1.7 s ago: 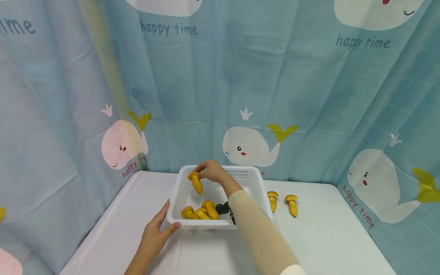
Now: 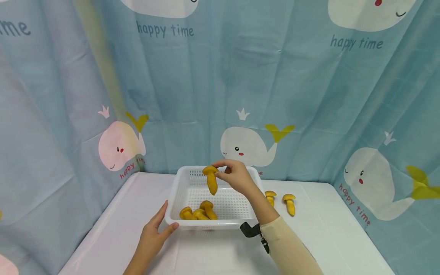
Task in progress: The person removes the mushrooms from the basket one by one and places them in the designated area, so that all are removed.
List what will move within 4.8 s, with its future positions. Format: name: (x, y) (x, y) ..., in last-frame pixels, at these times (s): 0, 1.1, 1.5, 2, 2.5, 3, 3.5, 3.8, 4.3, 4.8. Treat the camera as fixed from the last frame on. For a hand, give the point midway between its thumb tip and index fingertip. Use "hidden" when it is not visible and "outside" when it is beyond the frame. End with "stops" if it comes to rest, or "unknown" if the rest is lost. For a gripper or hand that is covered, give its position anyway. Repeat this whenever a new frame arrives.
yellow toy mushroom: (211, 179) (245, 188) (257, 192) (272, 197) (284, 199) (296, 200) (308, 200) (311, 203) (313, 204) (309, 203)
right hand: (209, 172) (246, 182) (258, 187) (275, 192) (286, 195) (298, 195) (311, 194) (314, 197) (316, 199) (309, 197)

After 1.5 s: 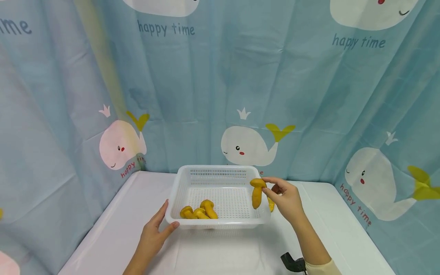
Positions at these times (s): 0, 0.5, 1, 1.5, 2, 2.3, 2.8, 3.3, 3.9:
yellow toy mushroom: (257, 192) (273, 196) (285, 199) (297, 200) (309, 200) (312, 202) (314, 204) (310, 203) (310, 203)
right hand: (259, 186) (275, 191) (287, 194) (299, 195) (312, 194) (315, 197) (317, 199) (310, 197) (309, 198)

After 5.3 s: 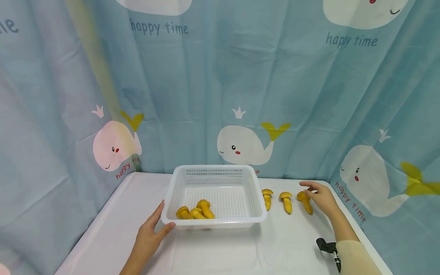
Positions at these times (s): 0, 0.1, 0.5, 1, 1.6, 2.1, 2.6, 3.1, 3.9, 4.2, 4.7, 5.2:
right hand: (299, 188) (299, 186) (292, 181) (283, 177) (270, 177) (259, 176) (246, 179) (230, 182) (202, 185) (190, 189) (178, 192) (176, 200)

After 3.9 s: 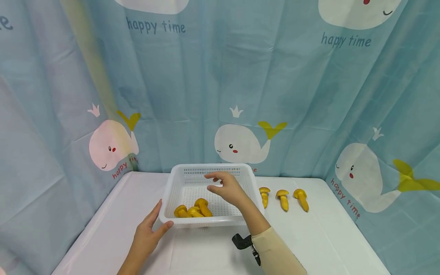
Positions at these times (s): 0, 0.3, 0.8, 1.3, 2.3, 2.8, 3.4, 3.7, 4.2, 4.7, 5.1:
yellow toy mushroom: (182, 212) (182, 212) (182, 212) (182, 212) (181, 212) (181, 211) (180, 204) (181, 201) (190, 198) (206, 205) (220, 210)
right hand: (200, 184) (188, 187) (176, 191) (174, 199) (175, 210) (174, 208) (172, 199) (175, 195) (184, 191) (201, 196) (215, 201)

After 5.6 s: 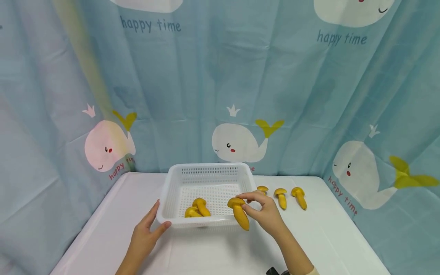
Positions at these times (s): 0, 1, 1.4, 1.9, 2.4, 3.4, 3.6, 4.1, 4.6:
yellow toy mushroom: (239, 212) (262, 205) (269, 205) (270, 210) (268, 214) (271, 217) stops
right hand: (235, 203) (261, 197) (266, 197) (267, 203) (265, 208) (269, 212) stops

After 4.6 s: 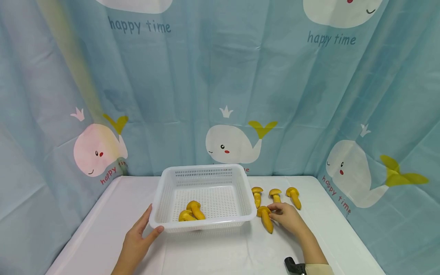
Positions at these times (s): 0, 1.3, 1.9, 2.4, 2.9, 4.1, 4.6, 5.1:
right hand: (265, 214) (252, 189) (217, 185) (189, 189) (173, 197) (175, 213) (176, 217) (176, 217)

